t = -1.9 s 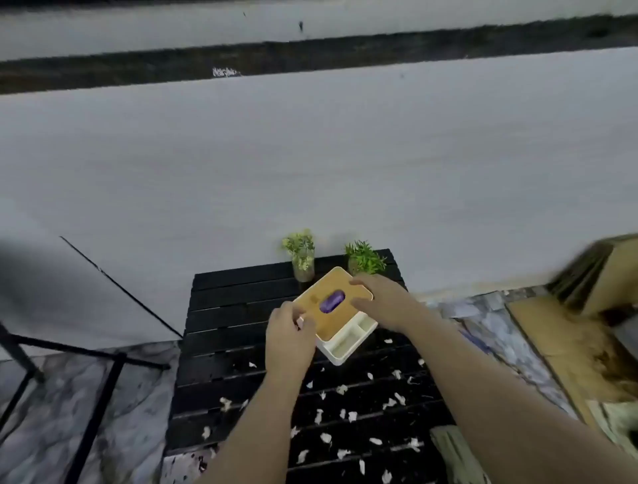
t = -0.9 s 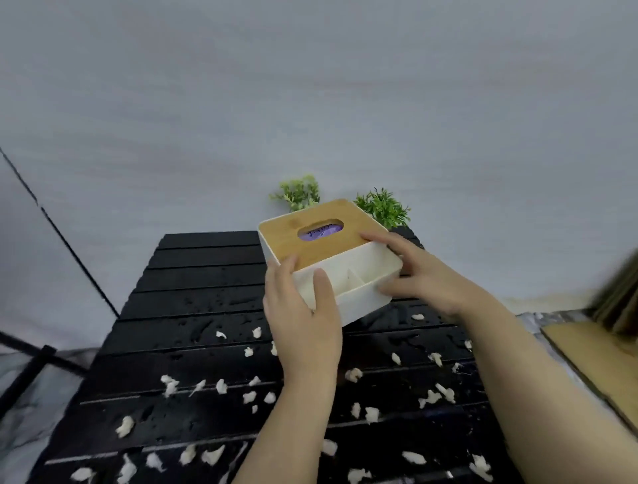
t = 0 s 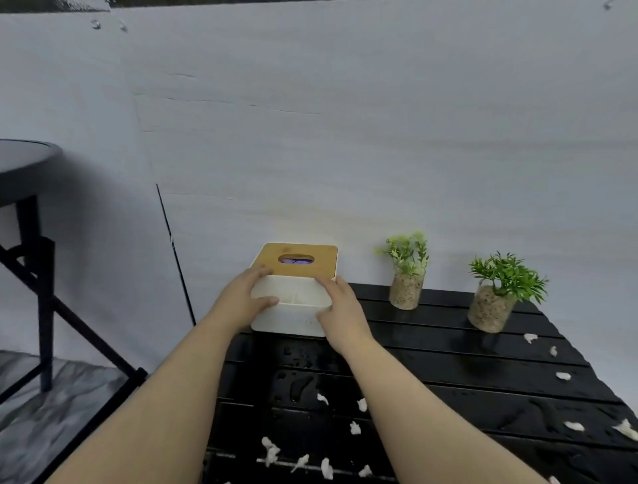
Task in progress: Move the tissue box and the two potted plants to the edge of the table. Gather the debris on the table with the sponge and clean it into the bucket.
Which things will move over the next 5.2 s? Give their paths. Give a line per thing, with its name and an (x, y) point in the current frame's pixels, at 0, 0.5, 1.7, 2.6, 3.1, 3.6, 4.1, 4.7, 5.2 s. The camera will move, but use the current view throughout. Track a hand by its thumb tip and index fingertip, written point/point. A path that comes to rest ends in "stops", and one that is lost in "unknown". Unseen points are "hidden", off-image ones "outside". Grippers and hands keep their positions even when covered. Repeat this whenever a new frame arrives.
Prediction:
pale green potted plant: (407, 272) (407, 272) (364, 278) stops
dark green spiky potted plant: (499, 291) (499, 291) (414, 284) stops
white paper debris scraps: (334, 439) (334, 439) (334, 439) (334, 439) (334, 439) (334, 439) (334, 439) outside outside
left hand: (277, 296)/(273, 266) (398, 283)/(389, 264) (384, 291)/(350, 271) outside outside outside outside outside outside
right hand: (328, 310)/(315, 273) (499, 320)/(506, 320) (397, 300)/(413, 289) outside outside outside outside outside outside

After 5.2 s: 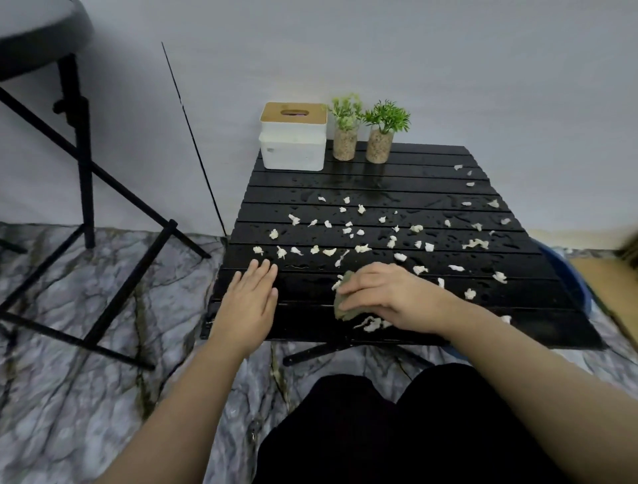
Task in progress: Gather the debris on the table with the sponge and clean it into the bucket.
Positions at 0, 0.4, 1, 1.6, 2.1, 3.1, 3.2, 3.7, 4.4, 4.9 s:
gray-green sponge: (348, 298) (420, 309) (378, 281) (258, 253) (323, 248) (358, 243) (355, 232) (364, 225) (350, 192) (376, 215)
white paper debris scraps: (394, 254) (373, 254) (379, 242) (417, 265) (416, 244) (437, 299) (432, 296) (430, 297) (416, 293) (416, 295)
left hand: (272, 285)/(271, 260) (298, 292)/(293, 265) (274, 262)/(273, 243) (232, 245)/(234, 228) (254, 242)/(252, 222) (270, 227)/(264, 206) (270, 226)/(264, 207) (282, 203)/(278, 190) (296, 195)/(290, 184) (296, 201)/(291, 186)
right hand: (360, 304)/(342, 305) (431, 315)/(414, 319) (383, 289)/(370, 290) (272, 256)/(250, 257) (329, 252)/(318, 253) (363, 245)/(350, 248) (362, 233)/(346, 231) (364, 226)/(354, 230) (355, 195)/(342, 184) (385, 224)/(367, 217)

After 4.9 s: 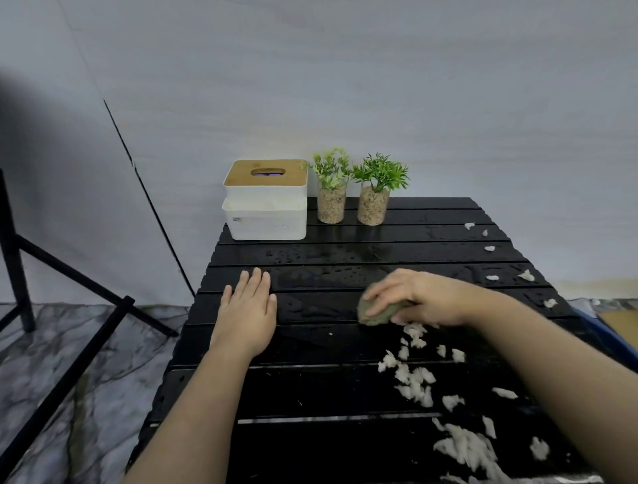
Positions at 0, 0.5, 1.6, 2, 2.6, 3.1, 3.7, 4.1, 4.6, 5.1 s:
gray-green sponge: (378, 307) (362, 290) (361, 392) (447, 368) (494, 394) (492, 358) (421, 319) (399, 320) (401, 316) (528, 451)
white paper debris scraps: (434, 384) (438, 398) (505, 428) (533, 377) (529, 374) (497, 348) (542, 367) (540, 360) (545, 349) (545, 349)
left hand: (269, 290)/(263, 266) (270, 290)/(263, 267) (291, 384)/(279, 342) (337, 402)/(325, 358) (379, 418)/(360, 369) (376, 380)/(361, 339) (341, 327)/(328, 298) (342, 326)/(330, 298) (343, 326)/(329, 296) (434, 356)/(418, 319)
right hand: (392, 319)/(367, 310) (376, 299)/(354, 286) (344, 446)/(331, 411) (457, 409)/(432, 380) (498, 428)/(477, 400) (500, 387)/(480, 365) (419, 352)/(410, 328) (390, 345)/(385, 327) (396, 344)/(389, 324) outside/(509, 479)

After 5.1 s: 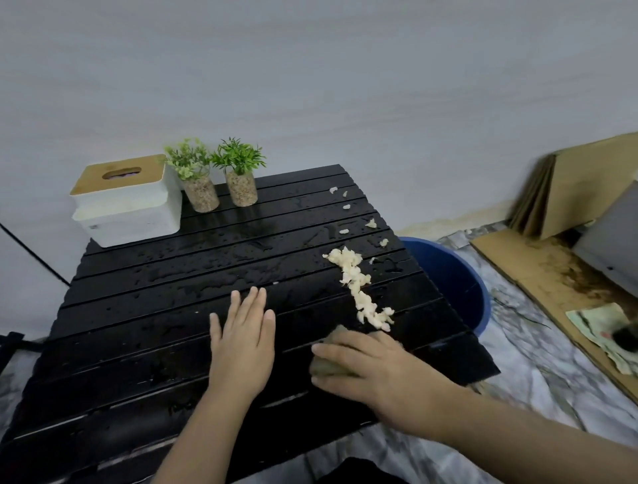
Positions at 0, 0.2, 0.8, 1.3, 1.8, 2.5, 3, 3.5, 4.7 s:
gray-green sponge: (331, 357) (376, 387) (365, 352) (379, 287) (362, 269) (377, 271) (406, 341) (407, 350) (416, 348)
white paper debris scraps: (357, 286) (357, 286) (357, 286) (358, 262) (349, 257) (352, 259) stops
left hand: (267, 308)/(261, 281) (309, 309)/(296, 282) (308, 310)/(298, 284) (309, 310)/(297, 283) (309, 309)/(297, 282) (311, 311)/(298, 284) (310, 311)/(298, 284) (340, 335)/(325, 307) (350, 346)/(337, 311)
right hand: (352, 389)/(315, 381) (396, 419)/(362, 417) (383, 367)/(351, 366) (402, 300)/(366, 290) (383, 283)/(354, 278) (394, 286)/(367, 278) (403, 353)/(393, 339) (407, 352)/(402, 345) (415, 353)/(413, 348)

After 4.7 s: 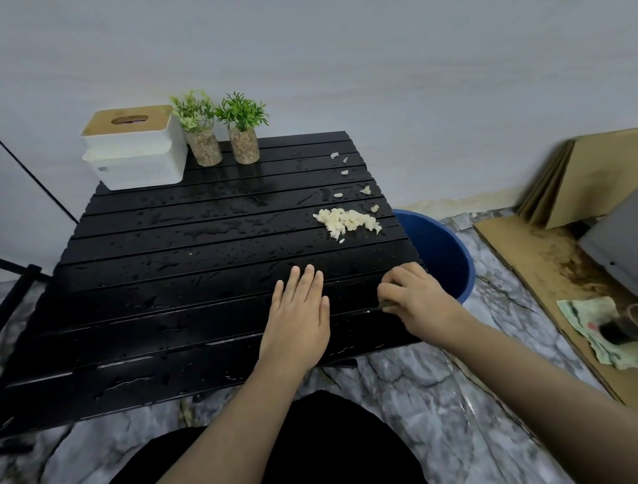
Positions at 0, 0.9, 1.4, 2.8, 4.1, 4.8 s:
gray-green sponge: (387, 303) (373, 286) (216, 280) (248, 261) (302, 266) (394, 302)
left hand: (324, 294)/(317, 264) (231, 265)/(229, 246) (176, 271)/(174, 246) (176, 269)/(174, 244) (177, 269)/(174, 247) (336, 288)/(332, 264)
right hand: (386, 309)/(383, 303) (363, 292)/(358, 267) (216, 280)/(217, 265) (247, 265)/(248, 262) (295, 265)/(298, 261) (386, 306)/(385, 303)

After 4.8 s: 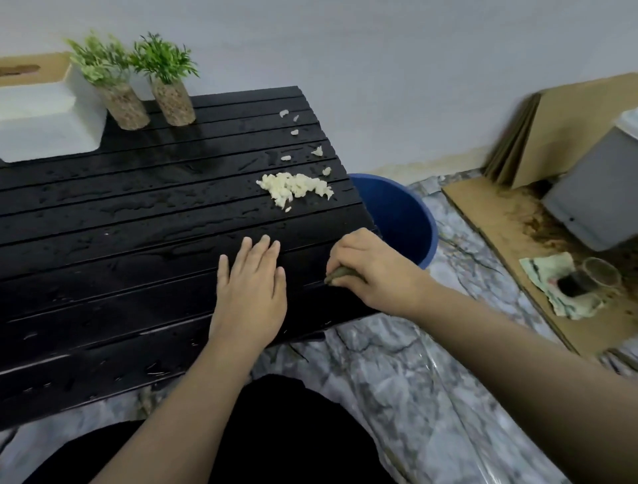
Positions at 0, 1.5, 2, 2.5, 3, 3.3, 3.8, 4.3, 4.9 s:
gray-green sponge: (343, 273) (340, 271) (328, 273) (299, 240) (256, 235) (266, 192) (251, 204) (234, 205) (301, 87)
white paper debris scraps: (293, 188) (293, 188) (293, 188) (293, 188) (293, 188) (291, 170) (300, 170) stops
left hand: (278, 262)/(274, 235) (264, 265)/(264, 230) (240, 258)/(246, 224) (216, 191)/(212, 168) (218, 191)/(213, 170) (213, 179)/(214, 163) (219, 161)/(217, 144) (212, 148)/(210, 133) (231, 138)/(225, 120)
right hand: (334, 279)/(333, 275) (335, 278)/(335, 279) (327, 279)/(325, 281) (281, 261)/(274, 225) (257, 245)/(243, 225) (273, 198)/(262, 187) (254, 218)/(232, 205) (235, 223)/(214, 208) (292, 78)/(291, 68)

